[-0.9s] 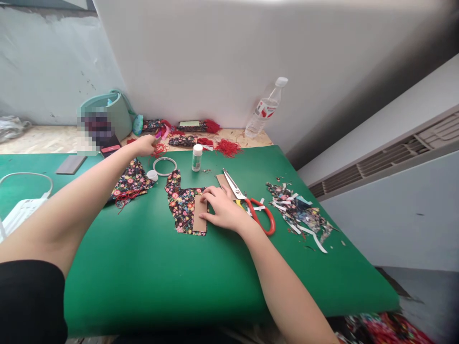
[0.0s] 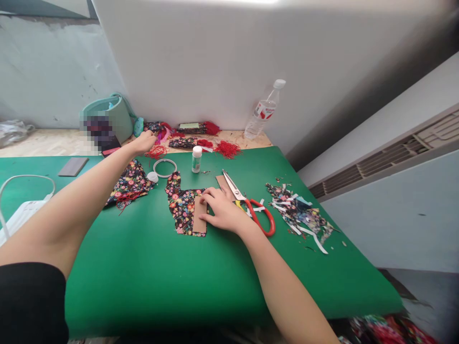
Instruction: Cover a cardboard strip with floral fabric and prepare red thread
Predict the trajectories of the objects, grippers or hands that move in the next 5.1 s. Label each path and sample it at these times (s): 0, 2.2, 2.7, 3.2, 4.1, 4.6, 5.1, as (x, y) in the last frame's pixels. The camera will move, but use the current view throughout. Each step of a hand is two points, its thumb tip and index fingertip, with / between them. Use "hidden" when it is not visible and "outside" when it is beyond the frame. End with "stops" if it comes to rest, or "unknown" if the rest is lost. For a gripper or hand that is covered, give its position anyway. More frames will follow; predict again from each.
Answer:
wide brown cardboard strip: (200, 215) (200, 215) (200, 215) (200, 216) (199, 216) (199, 217) (206, 225)
narrow brown cardboard strip: hidden hidden (152, 141) (163, 164) (185, 213) (179, 209) (175, 199)
left hand: (159, 140)/(158, 143) (151, 156)/(147, 149) (159, 145)/(150, 141) unknown
right hand: (201, 216)/(201, 206) (200, 216)/(200, 205) (200, 215)/(200, 206) (200, 215)/(201, 206) (201, 218)/(194, 203) (199, 226)/(196, 207) (206, 236)/(205, 222)

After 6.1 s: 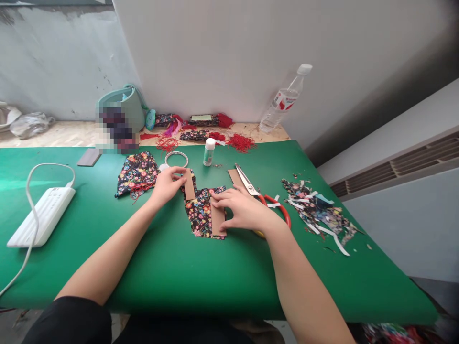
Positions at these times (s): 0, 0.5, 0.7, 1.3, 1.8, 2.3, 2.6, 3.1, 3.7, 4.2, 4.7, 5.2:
narrow brown cardboard strip: (189, 184) (189, 186) (190, 195) (159, 136) (163, 139) (160, 140) stops
left hand: (187, 179)/(187, 172) (188, 179)/(187, 172) (190, 186)/(189, 171) (154, 139)/(150, 133) (157, 139)/(156, 134) (208, 223)/(212, 199) (208, 224)/(210, 197) (210, 232)/(210, 196) (210, 233)/(208, 194) (208, 240)/(208, 192) (195, 219)/(196, 184) (188, 207)/(190, 208)
right hand: (219, 228)/(217, 215) (219, 228)/(216, 215) (219, 227)/(216, 215) (220, 229)/(214, 213) (219, 228)/(216, 215) (219, 230)/(214, 212) (219, 229)/(212, 210) (220, 237)/(206, 204) (222, 233)/(207, 195) (216, 237)/(214, 212) (217, 236)/(217, 215) (218, 236)/(219, 216)

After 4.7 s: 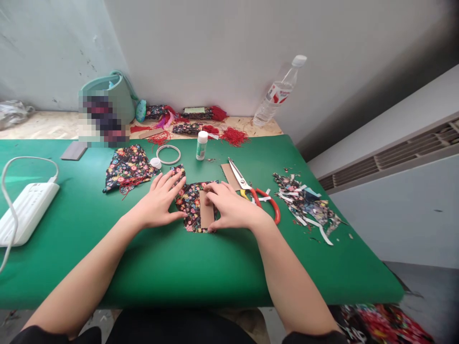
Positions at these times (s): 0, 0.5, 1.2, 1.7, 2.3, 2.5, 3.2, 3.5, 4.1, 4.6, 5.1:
L-shaped floral fabric piece: (191, 204) (191, 204) (207, 205) (197, 193) (205, 207) (206, 205) (192, 202) (191, 202) (194, 207) (196, 212) (196, 210)
left hand: (187, 213)/(188, 178) (180, 202)/(182, 203) (206, 214)/(206, 213) (208, 226)/(223, 217) (196, 193)/(202, 186) (192, 189)/(199, 185) (192, 206)/(188, 181) (194, 221)/(186, 181) (202, 227)/(198, 189) (203, 227)/(203, 193) (203, 228)/(201, 196)
right hand: (209, 230)/(208, 209) (210, 230)/(211, 210) (210, 225)/(204, 198) (212, 225)/(205, 195) (211, 225)/(198, 180) (211, 225)/(198, 178) (211, 229)/(200, 184) (210, 230)/(203, 185) (210, 229)/(203, 187) stops

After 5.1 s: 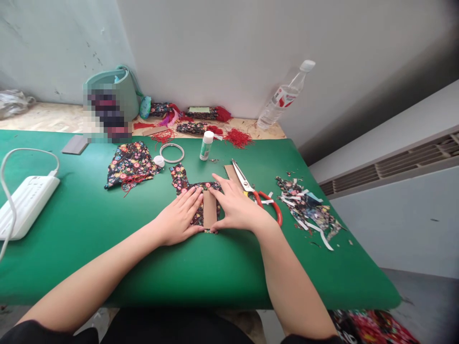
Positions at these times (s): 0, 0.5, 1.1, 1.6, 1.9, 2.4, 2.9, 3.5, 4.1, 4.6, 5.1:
L-shaped floral fabric piece: (199, 210) (199, 211) (199, 212) (199, 210) (199, 209) (198, 208) (195, 203) (195, 204) (194, 192) stops
left hand: (205, 229)/(204, 196) (205, 229)/(208, 199) (205, 228)/(209, 198) (206, 230)/(207, 193) (207, 230)/(206, 193) (203, 223)/(205, 191) (193, 218)/(193, 186) (195, 218)/(197, 187) (206, 230)/(212, 205) stops
right hand: (212, 230)/(208, 189) (212, 231)/(208, 189) (214, 226)/(209, 189) (214, 229)/(208, 190) (214, 230)/(208, 192) (213, 231)/(210, 192) (213, 231)/(209, 192) (214, 231)/(210, 193) (212, 231)/(208, 195) (212, 231)/(208, 195) (231, 185)/(233, 180)

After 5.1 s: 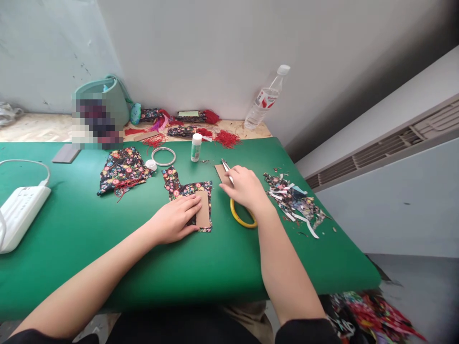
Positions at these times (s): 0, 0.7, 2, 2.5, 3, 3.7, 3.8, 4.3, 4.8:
wide brown cardboard strip: (203, 210) (211, 202) (203, 213) (202, 212) (202, 213) (202, 199) (202, 198) (203, 208) (202, 210)
L-shaped floral fabric piece: (186, 192) (196, 207) (189, 208) (189, 207) (189, 208) (188, 204) (188, 204) (187, 204) hidden
left hand: (198, 228)/(202, 206) (199, 229)/(199, 188) (190, 223)/(192, 190) (191, 224)/(191, 190) (190, 224)/(192, 190) (186, 214)/(180, 178) stops
right hand: (221, 184)/(223, 179) (217, 186)/(214, 181) (197, 196)/(198, 193) (201, 225)/(197, 193) (206, 232)/(196, 195) (203, 217)/(197, 177) (203, 216)/(197, 176) (205, 226)/(193, 186) (204, 230)/(191, 189)

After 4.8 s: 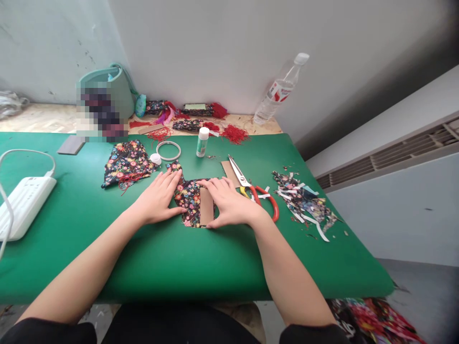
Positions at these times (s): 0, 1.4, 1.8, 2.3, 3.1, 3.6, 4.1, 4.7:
red and yellow scissors: (251, 187) (251, 187) (250, 188) (249, 187) (265, 182) (266, 184) (264, 183) (261, 183)
right hand: (208, 227)/(197, 185) (206, 226)/(197, 180) (241, 189)/(237, 180) (255, 199)/(257, 195) (266, 186)/(281, 197) (268, 187)/(282, 198) unknown

